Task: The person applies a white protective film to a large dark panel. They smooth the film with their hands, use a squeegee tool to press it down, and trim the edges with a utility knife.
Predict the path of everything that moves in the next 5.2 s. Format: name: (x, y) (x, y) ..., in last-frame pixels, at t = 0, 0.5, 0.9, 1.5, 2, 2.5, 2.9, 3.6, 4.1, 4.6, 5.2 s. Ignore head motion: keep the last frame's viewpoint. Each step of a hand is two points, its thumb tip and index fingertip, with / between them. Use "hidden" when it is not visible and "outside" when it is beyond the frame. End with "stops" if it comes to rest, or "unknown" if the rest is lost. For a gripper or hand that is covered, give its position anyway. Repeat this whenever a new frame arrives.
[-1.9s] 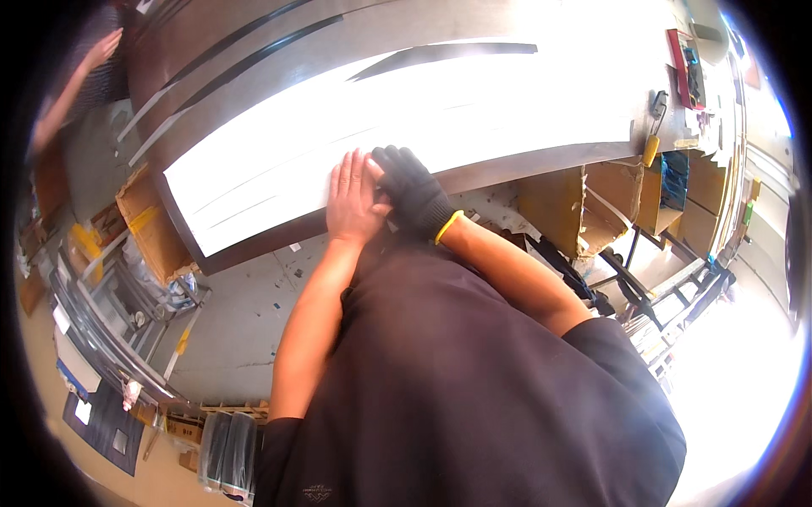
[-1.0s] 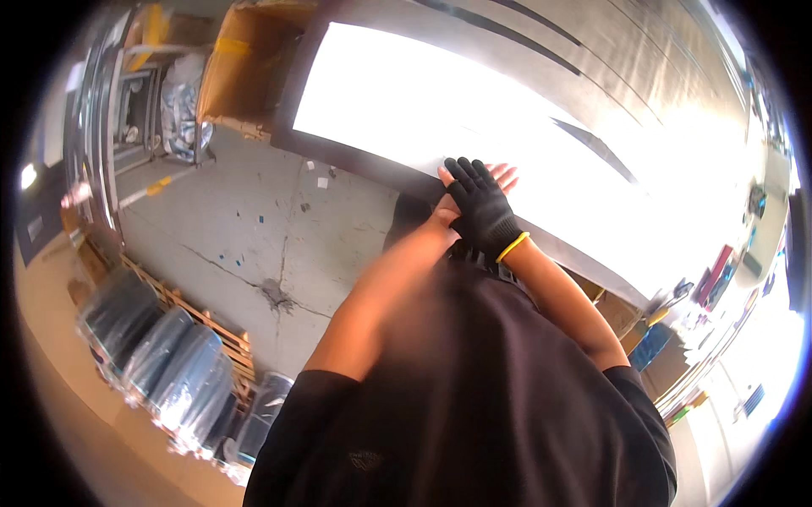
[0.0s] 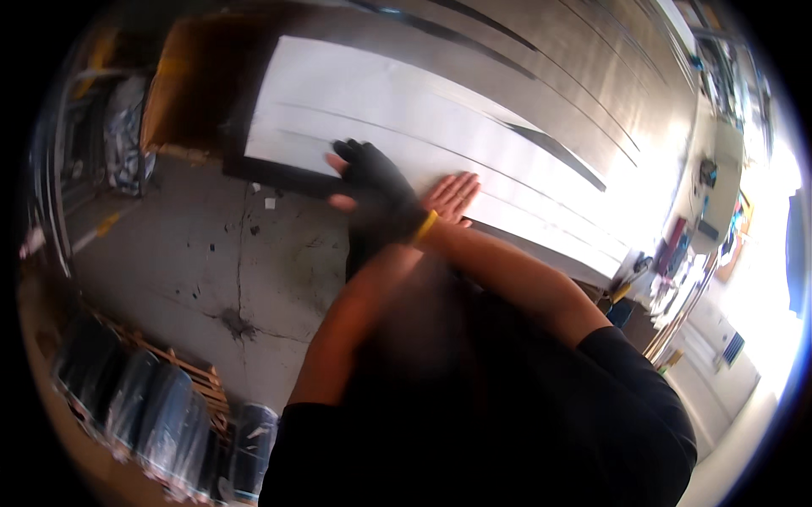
white backing paper strip: hidden (419, 181) (422, 172) (212, 134) (167, 130) hidden hidden hidden hidden hidden hidden
left hand: (467, 220)/(478, 185) (450, 213)/(450, 168) (453, 190)/(449, 167) (177, 155)/(184, 158) (169, 131)/(165, 131) (250, 194)/(230, 184) (271, 206)/(252, 193) (292, 201)/(276, 186) (298, 203)/(283, 189) (402, 212)/(413, 193) (434, 222)/(453, 204)
right hand: (331, 204)/(331, 158) (486, 241)/(505, 208) (536, 245)/(560, 227) (519, 233)/(531, 216) (480, 222)/(479, 222) (465, 196)/(470, 201) (460, 194)/(467, 196) (459, 193)/(466, 195) (458, 193)/(466, 193) (466, 197)/(469, 195) (459, 196)/(464, 197)

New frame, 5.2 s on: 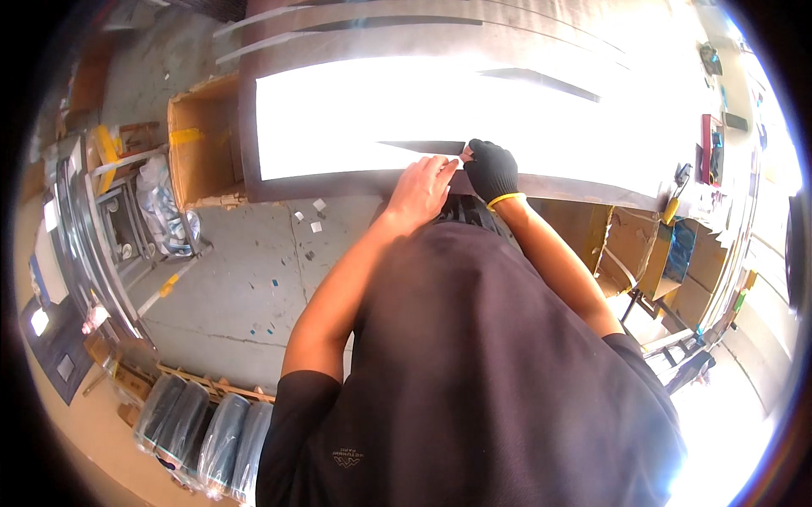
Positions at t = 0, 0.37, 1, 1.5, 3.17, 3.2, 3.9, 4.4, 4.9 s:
white backing paper strip: (519, 156) (519, 156) (519, 156) (514, 153) (512, 152) (512, 152) (582, 197) (615, 286) hidden
left hand: (447, 187)/(458, 164) (450, 183)/(459, 162) (450, 179)/(459, 161) (451, 178)/(458, 161) (449, 186)/(455, 165) (449, 186)/(455, 165) (444, 187)/(454, 159) (434, 184)/(442, 157) (430, 187)/(431, 159)
right hand: (464, 156)/(470, 155) (463, 156)/(467, 154) (469, 157)/(470, 157) (468, 156)/(471, 155) (458, 151)/(476, 150) (458, 150)/(476, 149) (591, 223)/(589, 226) (607, 309)/(601, 318) (639, 238)/(636, 243)

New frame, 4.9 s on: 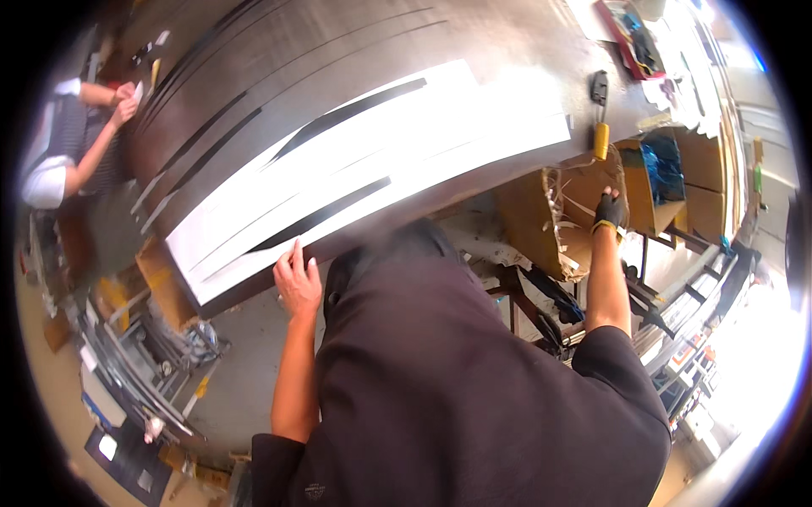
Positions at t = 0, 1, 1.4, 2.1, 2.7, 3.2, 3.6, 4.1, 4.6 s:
yellow-handled metal pressing tool: (600, 115) (353, 235) (296, 258) (384, 218) (219, 294) (210, 309) (326, 252) (317, 251) (200, 310)
left hand: (311, 261)/(297, 239) (304, 284)/(298, 267) (280, 304)/(277, 290) (293, 316)/(290, 307) (268, 346)/(265, 339) (290, 348)/(291, 341) (284, 328)/(285, 322) (287, 334)/(287, 328) (282, 348)/(285, 343)
right hand: (605, 187)/(608, 193) (403, 256)/(408, 245) (346, 265)/(365, 267) (423, 224)/(429, 242) (260, 299)/(274, 291) (254, 313)/(259, 299) (362, 259)/(373, 257) (347, 259)/(359, 263) (232, 314)/(238, 303)

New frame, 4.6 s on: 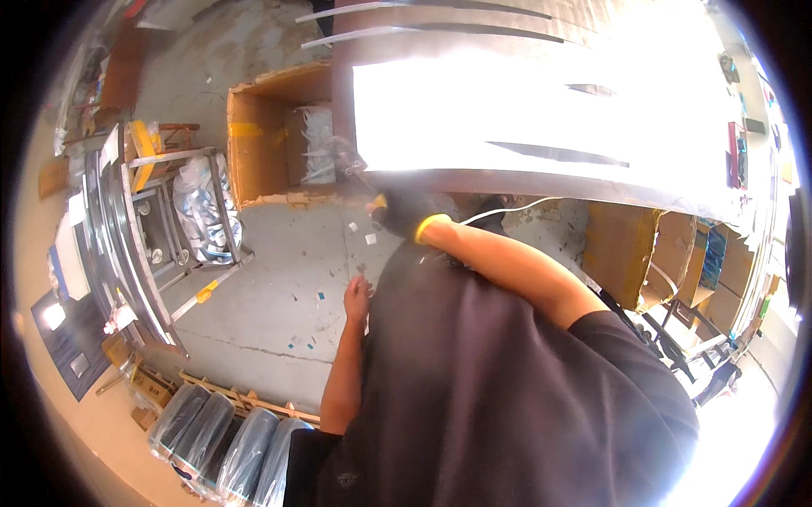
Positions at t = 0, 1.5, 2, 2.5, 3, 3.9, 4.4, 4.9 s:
yellow-handled metal pressing tool: (362, 179) (710, 192) stops
tapered glossy black trim strip: (562, 155) (562, 155) (562, 155) (571, 157) (564, 158) (542, 163) (546, 167) (548, 169)
left hand: (365, 281)/(364, 276) (464, 233)/(458, 227) (468, 246)/(464, 240) (480, 248)/(475, 245) (480, 248)/(480, 245) (479, 164)/(473, 162) stops
right hand: (372, 209)/(380, 200) (682, 173)/(689, 167) (656, 174)/(657, 171) (671, 181)/(670, 179) (663, 181)/(663, 178) (570, 179)/(573, 171) (505, 165)/(510, 164) (509, 166)/(513, 164)

